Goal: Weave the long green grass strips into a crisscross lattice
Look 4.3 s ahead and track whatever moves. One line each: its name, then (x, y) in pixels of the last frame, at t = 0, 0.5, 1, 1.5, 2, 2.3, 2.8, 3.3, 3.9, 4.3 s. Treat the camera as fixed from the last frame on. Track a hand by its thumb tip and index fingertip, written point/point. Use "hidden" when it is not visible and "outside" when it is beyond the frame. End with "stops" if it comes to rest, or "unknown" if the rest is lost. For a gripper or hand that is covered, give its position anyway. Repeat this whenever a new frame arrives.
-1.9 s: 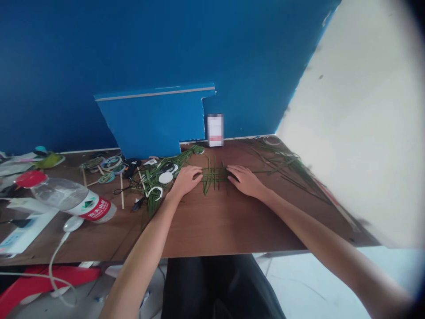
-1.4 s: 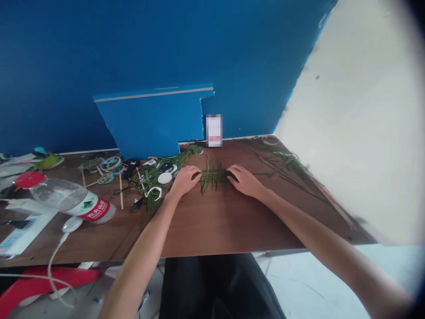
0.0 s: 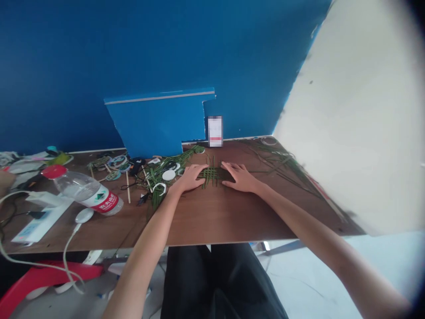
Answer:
right hand: (223, 182)/(221, 161) (222, 181)/(220, 162) (220, 178)/(218, 163) (217, 179)/(217, 166) (215, 180)/(215, 166) (215, 179)/(214, 164) (221, 179)/(220, 164) (221, 179)/(219, 164) (232, 166)/(228, 165) (233, 164)/(230, 166)

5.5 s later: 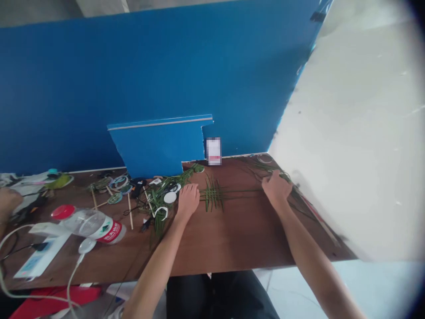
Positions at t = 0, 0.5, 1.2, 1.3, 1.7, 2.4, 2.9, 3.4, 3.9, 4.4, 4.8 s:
short green grass strip: hidden hidden hidden hidden hidden (255, 173) (254, 173) (252, 171) (241, 177) (243, 179) (235, 176)
long thin green grass strip: hidden (278, 177) (289, 170) (288, 168) (278, 173) hidden hidden hidden hidden hidden hidden
left hand: (197, 190)/(199, 186) (198, 192)/(201, 190) (201, 192)/(205, 189) (201, 192)/(205, 190) (204, 195)/(208, 192) (207, 197)/(211, 196) (207, 197)/(212, 196) (208, 197)/(213, 192) (215, 204)/(220, 198) (213, 199)/(218, 193) (211, 197)/(215, 190)
right hand: (269, 179)/(275, 175) (273, 180)/(276, 177) (277, 173)/(279, 170) (277, 174)/(278, 170) (273, 177)/(279, 164) (257, 176)/(256, 170) (257, 178)/(254, 174) (257, 177)/(254, 173) (246, 179)/(244, 178) (246, 181)/(244, 181) (243, 181)/(240, 177)

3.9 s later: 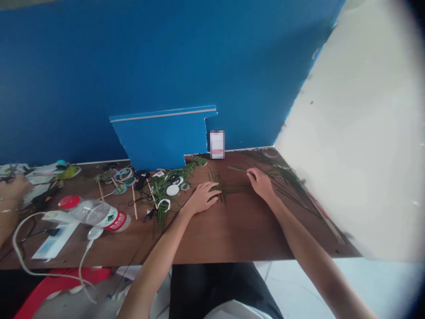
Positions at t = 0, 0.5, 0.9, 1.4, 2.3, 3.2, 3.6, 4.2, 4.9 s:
short green grass strip: (244, 171) (246, 174) (238, 170) (228, 184) (227, 185) (234, 176) (238, 178) (238, 179) (246, 172)
left hand: (216, 198)/(221, 192) (214, 193)/(219, 187) (212, 191)/(217, 184) (214, 192)/(216, 176) (212, 189)/(214, 187) (207, 187)/(205, 174) (212, 189)/(215, 188) (222, 190)/(223, 192) (241, 196)/(236, 192)
right hand: (249, 174)/(247, 173) (249, 175)/(247, 175) (246, 175)/(242, 172) (232, 187)/(229, 189) (232, 188)/(228, 187) (238, 179)/(235, 178) (237, 179)/(240, 179) (237, 181)/(240, 182) (244, 176)/(246, 176)

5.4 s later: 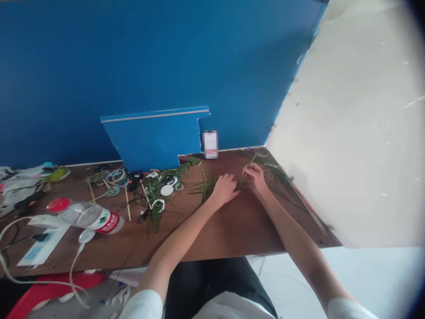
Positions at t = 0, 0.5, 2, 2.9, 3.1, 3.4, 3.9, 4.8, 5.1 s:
short green grass strip: (246, 171) (247, 169) (229, 182) (229, 181) (230, 179) (230, 179) (232, 178) (239, 172) (234, 175)
left hand: (239, 192)/(234, 186) (232, 185)/(232, 185) (223, 183)/(224, 185) (225, 187)/(225, 187) (223, 186)/(225, 187) (220, 184)/(223, 186) (217, 180)/(220, 183) stops
right hand: (245, 169)/(247, 170) (246, 168)/(249, 169) (230, 179)/(232, 182) (232, 178)/(232, 181) (232, 178)/(232, 180) (231, 177)/(232, 180) (233, 175)/(234, 176) (240, 171)/(240, 172) (236, 174)/(236, 176)

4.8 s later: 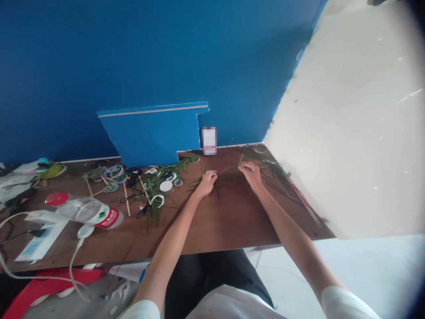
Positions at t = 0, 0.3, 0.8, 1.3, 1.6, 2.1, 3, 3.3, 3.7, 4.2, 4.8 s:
short green grass strip: (238, 168) (233, 170) (236, 167) (233, 180) (229, 179) (230, 183) (226, 180) (226, 181) (225, 180) (226, 182) (227, 183)
right hand: (239, 167)/(239, 168) (234, 170)/(234, 171) (237, 168)/(237, 171) (234, 180)/(234, 183) (230, 177)/(230, 180) (258, 167)/(252, 168) (231, 180)/(226, 182) (232, 180)/(227, 183) (232, 179)/(225, 179) (232, 187)/(224, 171) (233, 179)/(231, 168)

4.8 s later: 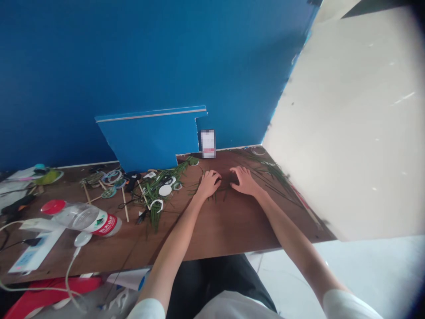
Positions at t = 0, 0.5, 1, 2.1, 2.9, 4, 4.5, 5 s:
left hand: (220, 181)/(221, 179) (220, 181)/(223, 178) (227, 186)/(227, 177) (229, 192)/(226, 177) (230, 196)/(223, 177) unknown
right hand: (233, 182)/(230, 171) (230, 182)/(227, 182) (229, 186)/(226, 172) (229, 178)/(227, 178) (229, 179)/(227, 178) (226, 179)/(223, 179) stops

